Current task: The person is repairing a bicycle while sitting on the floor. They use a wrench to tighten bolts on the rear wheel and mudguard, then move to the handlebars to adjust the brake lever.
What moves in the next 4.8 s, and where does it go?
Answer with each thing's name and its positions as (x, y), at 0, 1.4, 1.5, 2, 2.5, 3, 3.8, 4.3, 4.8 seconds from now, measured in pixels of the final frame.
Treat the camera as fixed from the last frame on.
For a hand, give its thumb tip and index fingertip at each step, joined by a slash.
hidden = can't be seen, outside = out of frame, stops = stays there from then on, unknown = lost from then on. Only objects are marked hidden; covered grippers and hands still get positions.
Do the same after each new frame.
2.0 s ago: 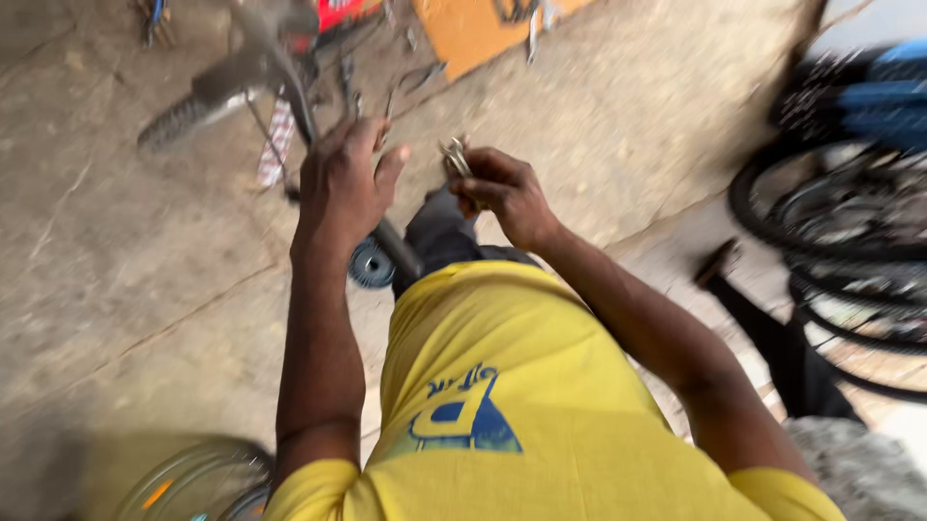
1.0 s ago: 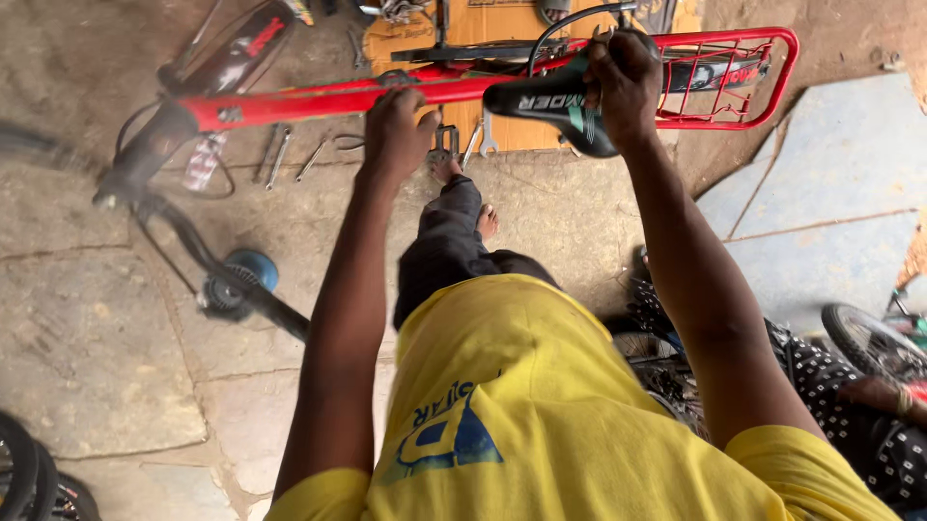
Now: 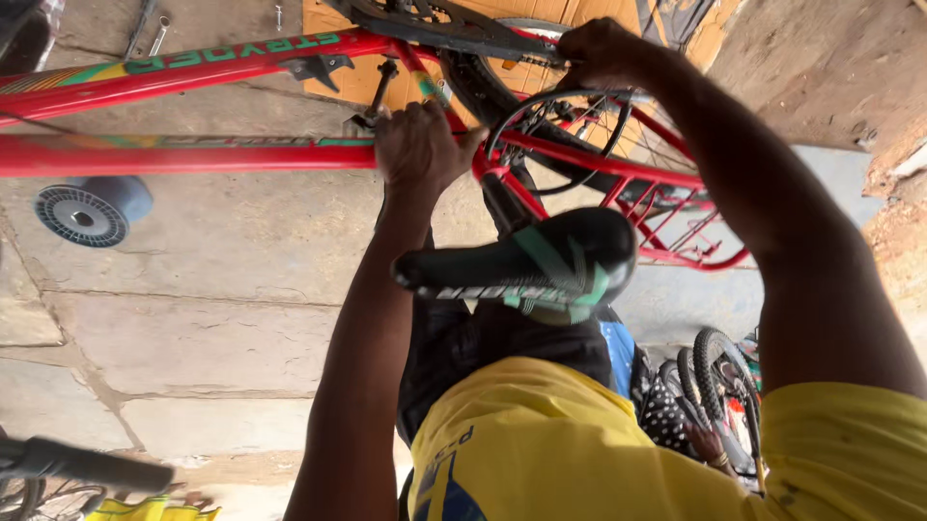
red bicycle: (391, 109) (410, 106) (411, 106) (428, 102) (425, 106) stops
small steel wrenches: hidden (555, 97) (540, 103) (546, 110) (552, 116) (546, 111) (550, 89) (548, 102) (548, 108)
left hand: (483, 132)/(427, 126) (500, 114)/(457, 116) (513, 119)/(474, 118) (513, 102)/(487, 108) (502, 100)/(482, 117) (530, 129)/(496, 124) (511, 114)/(498, 114) stops
right hand: (564, 90)/(573, 69) (553, 97)/(556, 96) (555, 107)/(556, 107) (618, 46)/(603, 28) (563, 122)/(563, 118) (559, 111)/(561, 112) (557, 83)/(570, 75) (556, 112)/(559, 125) (554, 117)/(571, 115)

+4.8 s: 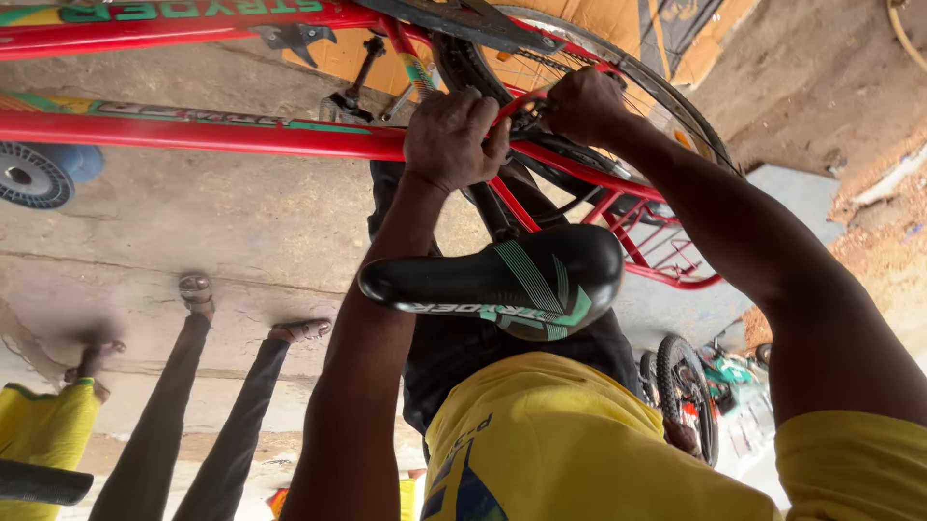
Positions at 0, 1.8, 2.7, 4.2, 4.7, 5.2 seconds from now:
red bicycle: (403, 94) (377, 94) (310, 169) hidden hidden hidden
small steel wrenches: (539, 107) (527, 109) (510, 303) hidden hidden (271, 190)
metal brake lever: hidden hidden hidden hidden outside (250, 180)
left hand: (502, 114)/(485, 113) (505, 116)/(486, 122) (215, 347)/(186, 354) unknown
right hand: (544, 117)/(562, 117) (529, 115)/(541, 106) (510, 286)/(487, 267) (276, 35)/(272, 27) outside (259, 181)/(264, 183)

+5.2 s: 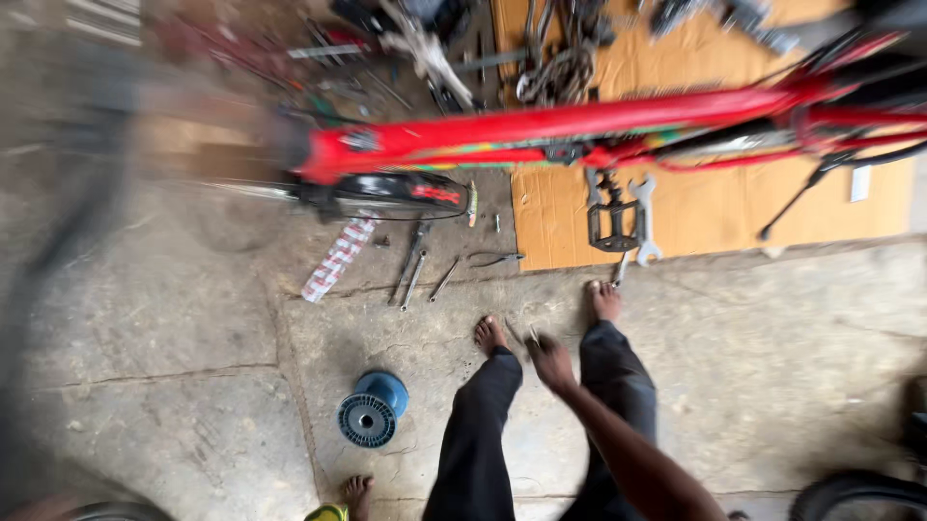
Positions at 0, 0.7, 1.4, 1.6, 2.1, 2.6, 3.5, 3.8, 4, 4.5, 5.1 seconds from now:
red bicycle: hidden outside outside outside (344, 400) (396, 302) (240, 380) (237, 366) (236, 359) (244, 346) (239, 341)
small steel wrenches: (536, 339) outside outside outside outside (644, 458) outside outside outside outside outside
metal brake lever: (517, 334) outside outside outside outside (567, 416) (450, 484) (393, 516) outside outside outside
right hand: (526, 332)/(528, 335) outside outside outside outside (624, 450)/(625, 443) outside outside outside outside outside

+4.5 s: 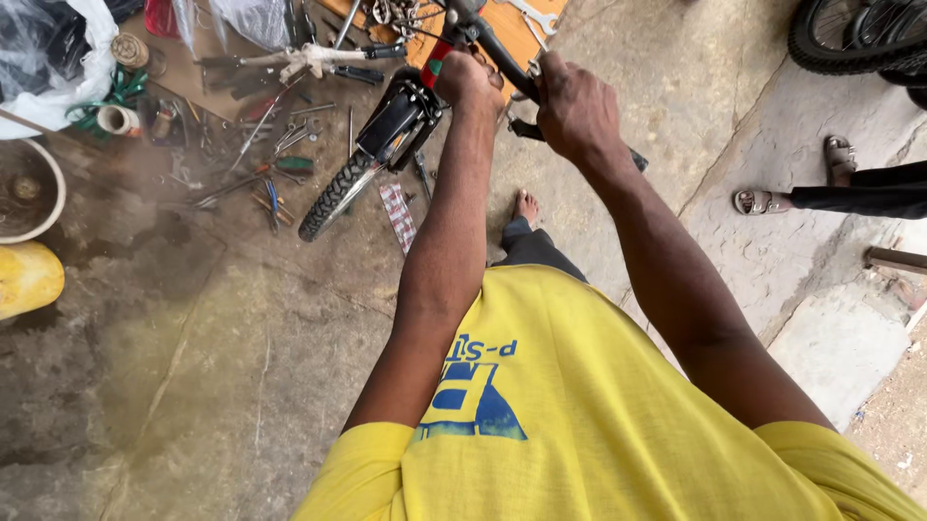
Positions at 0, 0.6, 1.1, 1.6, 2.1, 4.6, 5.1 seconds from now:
red bicycle: (440, 58) (437, 55) (442, 51) (446, 58) (461, 45) (461, 33) (467, 28)
small steel wrenches: (535, 69) (531, 67) (535, 72) (533, 69) (535, 63) hidden (571, 181)
metal brake lever: (536, 36) (532, 38) hidden hidden hidden hidden (536, 181)
left hand: (459, 52)/(474, 47) (456, 46)/(465, 48) (457, 44)/(472, 55) (515, 92)/(509, 90) (514, 116)/(517, 136) (517, 115)/(512, 143) (518, 197)/(515, 213)
right hand: (544, 76)/(551, 78) (536, 78)/(544, 85) (542, 79)/(547, 91) (539, 81)/(548, 80) (546, 70)/(547, 68) (636, 103)/(632, 103) (529, 178)/(534, 167)

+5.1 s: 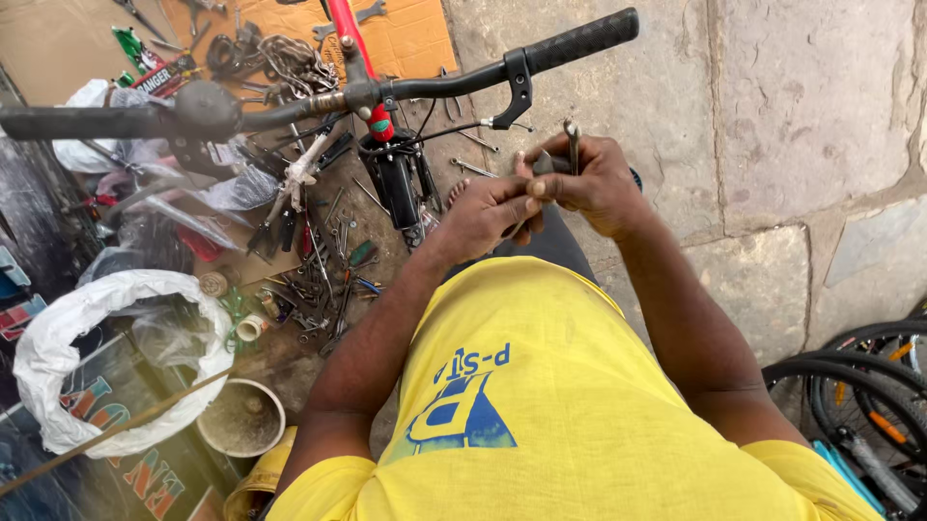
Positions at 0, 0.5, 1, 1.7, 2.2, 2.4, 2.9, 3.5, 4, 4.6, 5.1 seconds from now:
small steel wrenches: (572, 148) (595, 150) (540, 172) (615, 187) (565, 162) (556, 150) (550, 149) (559, 148) (558, 148) (564, 140) (550, 126)
metal brake lever: (542, 171) (549, 166) (539, 191) (549, 166) (549, 174) (537, 166) (528, 162) (532, 160) (528, 159) (548, 137) (536, 128)
left hand: (539, 198)/(549, 205) (521, 174)/(523, 163) (517, 169)/(534, 168) (505, 158)/(517, 144) (502, 146)/(510, 142) (502, 123)/(520, 131) (507, 121)/(512, 109) (518, 121)/(514, 105) (514, 121)/(514, 108) (496, 120)/(523, 138) (531, 153)/(502, 104)
right hand: (534, 184)/(530, 163) (567, 152)/(562, 163) (546, 174)/(542, 155) (574, 192)/(588, 173) (543, 174)/(538, 177) (537, 163)/(533, 167) (527, 157)/(525, 159) (536, 156)/(531, 154) (530, 158)/(526, 153) (559, 140)/(557, 129) (561, 127)/(549, 113)

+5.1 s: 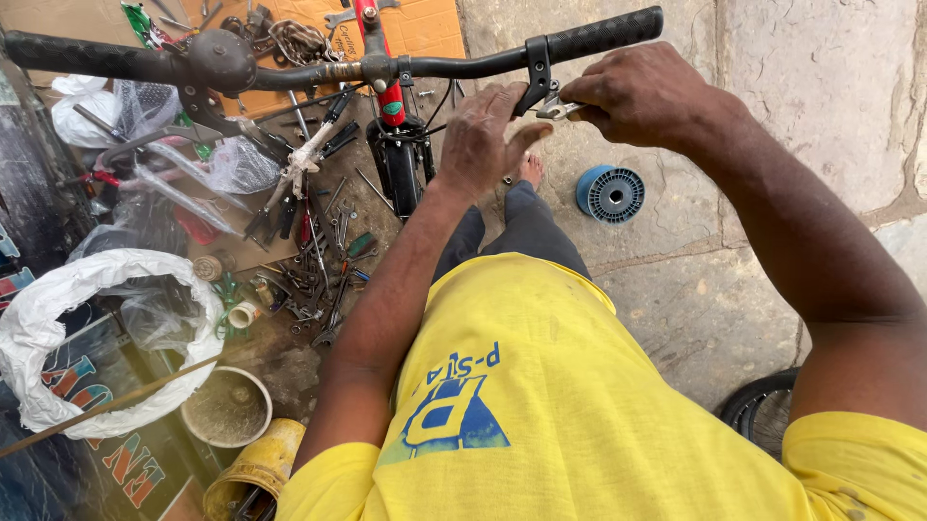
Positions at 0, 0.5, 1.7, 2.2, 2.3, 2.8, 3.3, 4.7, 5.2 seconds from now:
red bicycle: (384, 75) (380, 76) (383, 70) (384, 72) (386, 74) (382, 68) (378, 67) (370, 53) (375, 57)
small steel wrenches: (568, 109) (563, 109) (574, 130) (567, 129) (562, 125) (565, 110) (579, 101) (586, 102) (717, 24)
metal brake lever: (553, 110) (548, 109) (554, 115) (551, 119) (550, 119) (546, 106) (553, 105) (557, 99) (580, 92)
left hand: (550, 133)/(522, 83) (549, 144)/(520, 83) (556, 140)/(539, 21) (557, 132)/(540, 25) (562, 125)/(543, 29) (555, 132)/(538, 27) (561, 137)/(538, 26) (567, 126)/(539, 16) (573, 123)/(534, 19)
right hand: (579, 110)/(567, 95) (578, 114)/(565, 98) (583, 107)/(573, 98) (571, 129)/(561, 115) (569, 130)/(557, 118) (569, 117)/(563, 93) (575, 106)/(577, 97) (586, 111)/(584, 109) (704, 24)/(676, 39)

